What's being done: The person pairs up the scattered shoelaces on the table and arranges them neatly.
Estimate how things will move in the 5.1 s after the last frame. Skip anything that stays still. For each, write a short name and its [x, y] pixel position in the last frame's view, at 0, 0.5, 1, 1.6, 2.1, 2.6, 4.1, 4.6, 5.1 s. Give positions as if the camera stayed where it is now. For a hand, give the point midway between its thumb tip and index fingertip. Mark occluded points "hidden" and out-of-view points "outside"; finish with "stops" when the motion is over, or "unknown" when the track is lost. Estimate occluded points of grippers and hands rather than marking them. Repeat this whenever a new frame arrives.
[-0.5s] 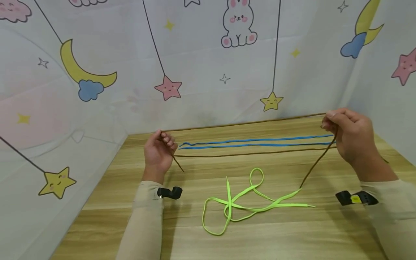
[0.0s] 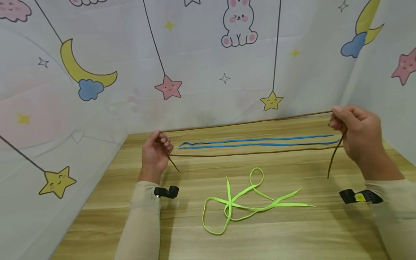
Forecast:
brown shoelace: [248, 122] [248, 123] [250, 125] [253, 128] [256, 133] [260, 137] [261, 153] [263, 158] [265, 158]
left hand: [157, 134] [157, 135] [163, 137] [166, 141] [168, 141] [169, 145] [165, 157] [166, 158] [163, 160]
right hand: [328, 116] [328, 115] [329, 115] [334, 115] [341, 118] [344, 122] [351, 140] [361, 144] [363, 144]

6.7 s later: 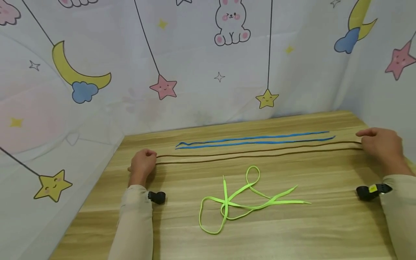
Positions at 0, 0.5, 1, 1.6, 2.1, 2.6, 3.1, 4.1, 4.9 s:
neon green shoelace: [216, 199] [216, 199] [216, 199] [216, 199] [216, 199] [218, 199] [218, 199] [219, 200] [229, 202]
left hand: [153, 153] [167, 148] [198, 155] [217, 179] [218, 185] [220, 181] [230, 171] [233, 167] [219, 157]
right hand: [360, 136] [340, 127] [304, 128] [280, 139] [268, 148] [256, 161] [244, 170] [240, 182] [247, 174]

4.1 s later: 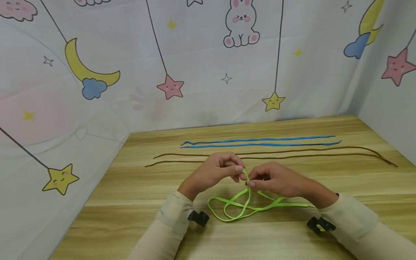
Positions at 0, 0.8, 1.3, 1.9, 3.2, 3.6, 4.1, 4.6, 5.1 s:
neon green shoelace: [223, 200] [233, 203] [243, 193] [271, 158] [271, 140] [268, 140] [262, 140] [260, 142] [260, 144]
left hand: [239, 168] [225, 157] [216, 152] [202, 146] [182, 141] [178, 140] [171, 139] [169, 142] [173, 144]
right hand: [246, 184] [252, 176] [261, 165] [271, 157] [298, 137] [301, 136] [304, 135] [309, 135] [312, 137]

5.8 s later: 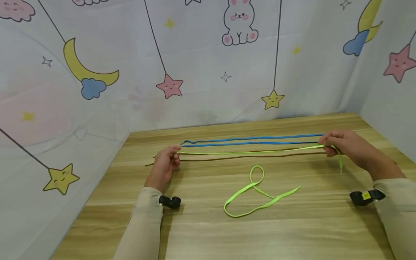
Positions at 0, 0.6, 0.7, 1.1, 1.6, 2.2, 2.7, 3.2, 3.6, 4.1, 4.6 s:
neon green shoelace: [260, 152] [260, 152] [261, 152] [262, 157] [261, 165] stops
left hand: [177, 148] [175, 149] [175, 150] [175, 156] [176, 159] [175, 161] [173, 162] [172, 159] [170, 156] [179, 158] [193, 161]
right hand: [316, 141] [318, 143] [318, 143] [320, 149] [323, 153] [325, 156] [330, 154] [329, 150] [322, 149] [315, 150] [303, 152]

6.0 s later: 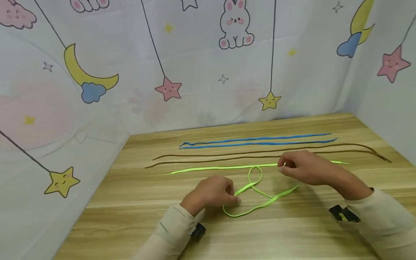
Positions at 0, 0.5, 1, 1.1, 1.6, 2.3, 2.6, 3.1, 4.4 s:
neon green shoelace: [238, 192] [238, 192] [241, 194] [242, 191] [251, 188] [248, 174] [246, 169] [245, 165] [244, 160]
left hand: [231, 198] [228, 199] [226, 198] [229, 196] [245, 190] [229, 169] [222, 162] [212, 160] [181, 160]
right hand: [274, 169] [270, 173] [261, 182] [258, 182] [248, 184] [260, 179] [266, 174] [273, 167] [301, 155]

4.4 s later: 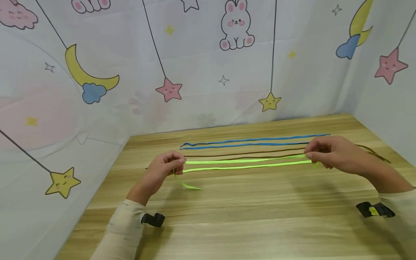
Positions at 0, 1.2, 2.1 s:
neon green shoelace: [244, 160] [254, 174] hidden
left hand: [182, 160] [175, 172] unknown
right hand: [301, 155] [321, 158] unknown

